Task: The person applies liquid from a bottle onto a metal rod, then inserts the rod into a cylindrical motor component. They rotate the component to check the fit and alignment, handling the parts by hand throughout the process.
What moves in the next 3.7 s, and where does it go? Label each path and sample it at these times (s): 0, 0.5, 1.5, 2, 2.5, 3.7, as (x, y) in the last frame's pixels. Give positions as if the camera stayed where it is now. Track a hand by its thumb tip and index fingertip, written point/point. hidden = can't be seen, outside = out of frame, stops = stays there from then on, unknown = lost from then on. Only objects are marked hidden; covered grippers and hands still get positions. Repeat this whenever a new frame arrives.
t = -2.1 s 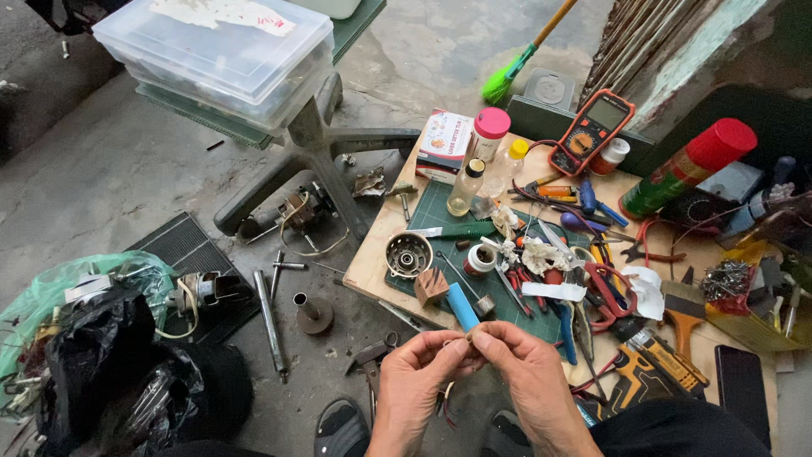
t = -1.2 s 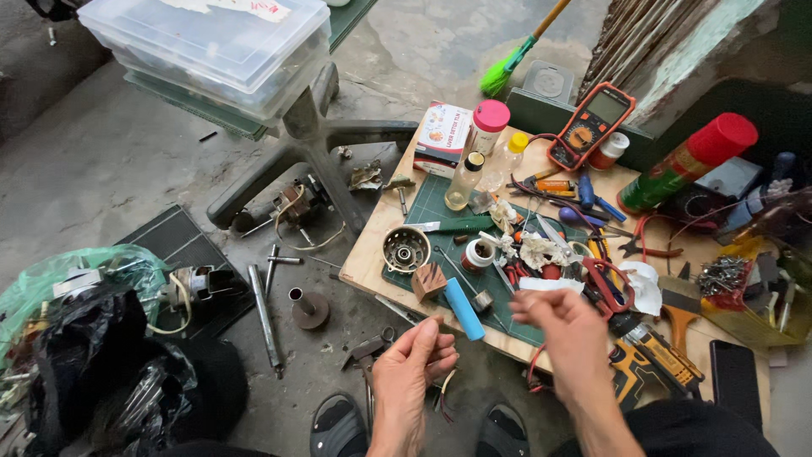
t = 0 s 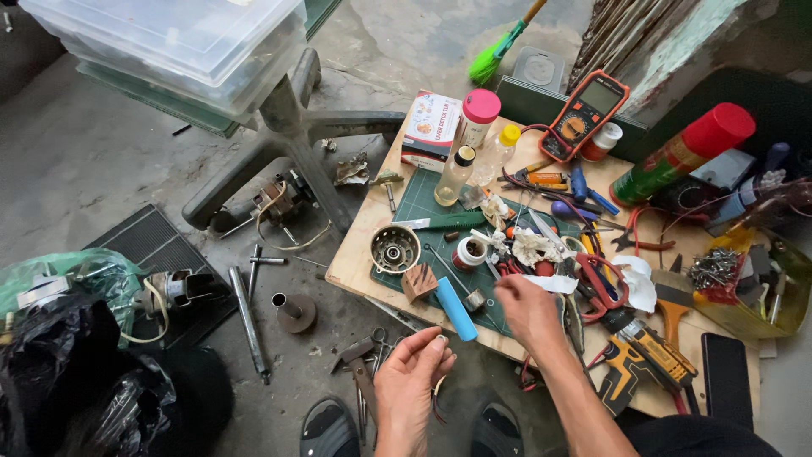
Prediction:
metal rotor with long shaft: (475, 301) (470, 299) (478, 339) (471, 340) (459, 347) (449, 352)
tiny washer: (441, 336) (432, 332) (411, 343) (414, 341) (426, 344) hidden
left hand: (441, 346)/(440, 337) (427, 341)/(429, 338) (405, 359)/(394, 338) (414, 360)/(407, 333) (427, 362)/(411, 331) (431, 363)/(423, 351)
right hand: (498, 293)/(493, 296) (465, 308)/(481, 306) (489, 341)/(483, 316) (482, 337)/(477, 317) (471, 342)/(461, 327) (461, 346)/(450, 334)

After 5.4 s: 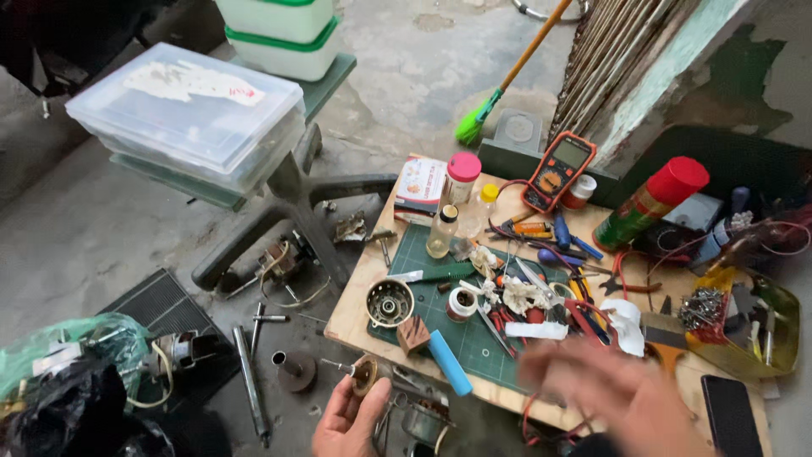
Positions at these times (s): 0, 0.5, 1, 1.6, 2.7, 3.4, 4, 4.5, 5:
metal rotor with long shaft: (367, 374) (362, 300) (361, 274) (341, 300) (330, 303) (326, 302) (326, 305) (342, 293) (329, 281)
clear oil bottle with black cap: (443, 232) (447, 236) (466, 237) (444, 267) (436, 272) (435, 275) (439, 214) (427, 234) (437, 253)
left hand: (388, 387)/(364, 378) (381, 320)/(372, 298) (374, 279)/(374, 268) (359, 304)/(363, 304) (349, 308)/(352, 314) (347, 305)/(348, 313) (344, 304)/(341, 311) (345, 285)/(367, 294) (340, 277)/(354, 280)
right hand: (530, 384)/(515, 372) (433, 252)/(454, 239) (460, 271)/(464, 226) (467, 300)/(448, 247) (454, 305)/(438, 250) (449, 308)/(436, 256) (429, 231)/(445, 218) (422, 248)/(436, 231) (454, 283)/(436, 232)

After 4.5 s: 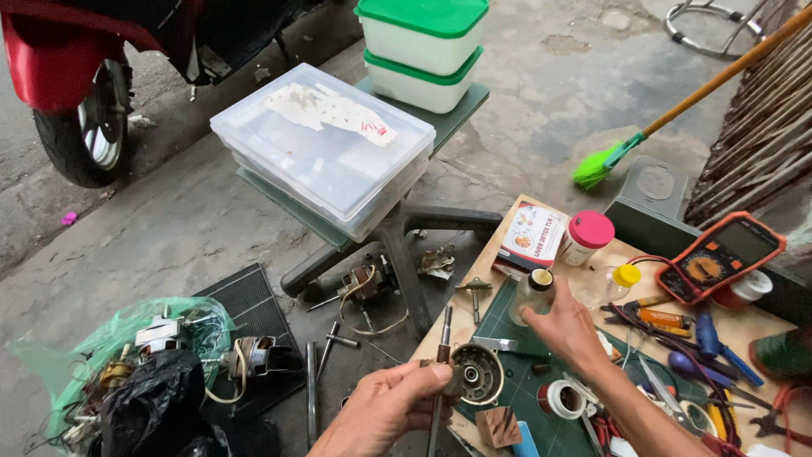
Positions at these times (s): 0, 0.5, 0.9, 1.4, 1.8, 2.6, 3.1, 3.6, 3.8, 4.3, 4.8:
metal rotor with long shaft: (440, 378) (432, 370) (426, 383) (420, 377) (420, 380) (416, 372) (432, 365) (469, 423) (514, 441) (650, 370) (672, 335)
clear oil bottle with black cap: (532, 300) (559, 352) (551, 351) (551, 354) (550, 358) (546, 296) (538, 302) stops
left hand: (447, 373)/(467, 386) (448, 374)/(459, 372) (447, 390)/(453, 392) (443, 388)/(442, 394) (441, 388)/(445, 390) (430, 378)/(424, 364) (444, 371)/(426, 357) (493, 436)/(459, 407) (539, 455)/(507, 424) (761, 440)/(654, 376) (443, 365)/(439, 342)
right hand: (524, 316)/(542, 298) (575, 396)/(562, 325) (581, 398)/(563, 332) (582, 394)/(560, 329) (579, 400)/(558, 333) (533, 320)/(553, 300) (565, 337)/(577, 314) outside outside outside outside

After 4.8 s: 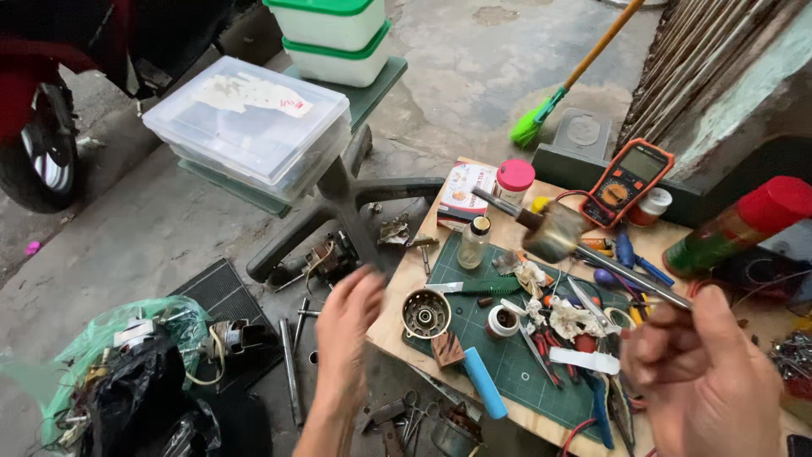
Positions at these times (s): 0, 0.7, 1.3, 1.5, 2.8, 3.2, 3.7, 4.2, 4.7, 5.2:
metal rotor with long shaft: (554, 234) (591, 265) (582, 301) (582, 300) outside outside outside outside outside outside
cylindrical motor housing with copper windings: (457, 434) (456, 424) (452, 435) (453, 441) outside outside outside outside outside outside
left hand: (376, 293)/(378, 280) (483, 451)/(437, 430) (475, 452)/(435, 433) (464, 455)/(438, 444) outside/(334, 443) outside/(352, 449) outside/(360, 444) outside/(362, 440) outside/(357, 437) outside/(358, 436)
right hand: (711, 295)/(665, 319) (765, 333)/(703, 353) (797, 369)/(743, 396) (807, 371)/(742, 397) outside outside outside outside outside outside

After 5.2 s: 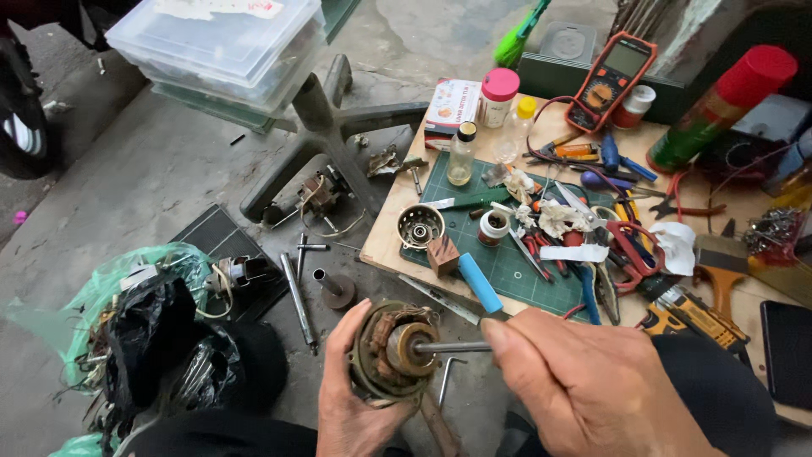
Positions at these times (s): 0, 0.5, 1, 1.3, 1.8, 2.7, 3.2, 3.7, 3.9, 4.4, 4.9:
metal rotor with long shaft: (414, 349) (418, 348) (434, 355) (444, 360) (436, 362) (437, 357) (420, 331) (417, 311) (394, 317) (334, 321) (321, 227)
cylindrical motor housing with copper windings: (391, 353) (412, 356) (438, 363) (448, 365) (445, 365) (445, 362) (423, 349) (412, 338) (388, 339) (332, 329) (300, 237)
left hand: (427, 380)/(363, 312) (441, 393)/(389, 315) (468, 402)/(418, 325) (474, 408)/(430, 328) (470, 404)/(423, 328) (470, 400)/(422, 327) (450, 377)/(408, 328) (398, 389)/(377, 312) (337, 373)/(363, 332) (288, 370)/(331, 320) (244, 276)/(283, 223)
right hand: (495, 345)/(519, 376) (481, 324)/(513, 354) (453, 328)/(492, 337) (450, 320)/(499, 338) (450, 339)/(485, 338) (452, 330)/(499, 332) (473, 310)/(471, 307) (410, 363)/(429, 292) (374, 386)/(412, 297) (305, 389)/(377, 284) (440, 221)/(428, 193)

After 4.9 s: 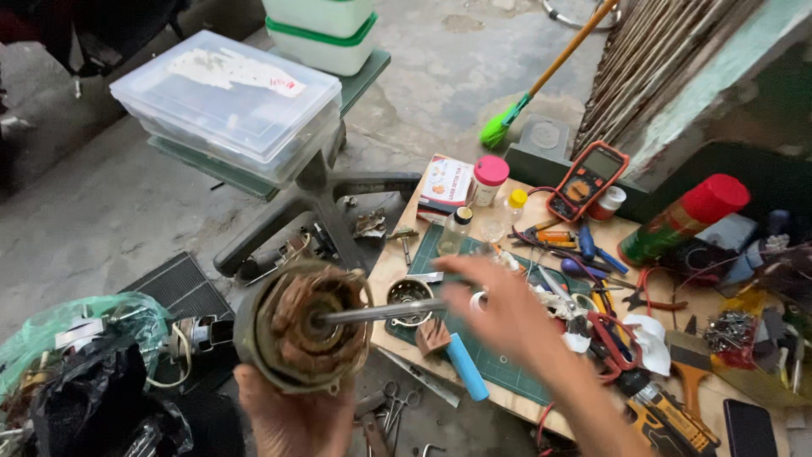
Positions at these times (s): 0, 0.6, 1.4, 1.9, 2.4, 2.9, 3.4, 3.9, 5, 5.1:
metal rotor with long shaft: (327, 317) (344, 321) (346, 364) (346, 385) (358, 387) (368, 389) (372, 388) (375, 389) (386, 393) (391, 395)
cylindrical motor housing with copper windings: (304, 328) (337, 329) (338, 377) (340, 398) (349, 404) (351, 405) (355, 404) (350, 403) (369, 405) (372, 407)
small dark brown spacer sleeve: hidden hidden (484, 315) (491, 359) (484, 354) (456, 361) (446, 357) (440, 369) (387, 396) (386, 398)
left hand: (244, 378)/(283, 307) (286, 337)/(317, 318) (286, 384)/(317, 357) (293, 408)/(314, 386) (306, 409)/(332, 381) (318, 408)/(335, 386) (319, 411)/(328, 402) (320, 413)/(317, 412) (332, 407)/(366, 388) (335, 407)/(368, 387)
right hand: (443, 312)/(431, 280) (462, 298)/(461, 306) (499, 348)/(487, 322) (488, 371)/(489, 361) (485, 361)/(482, 357) (473, 362)/(468, 354) (466, 360)/(462, 349) (454, 364)/(456, 363) (399, 414)/(399, 388) (399, 414)/(396, 397)

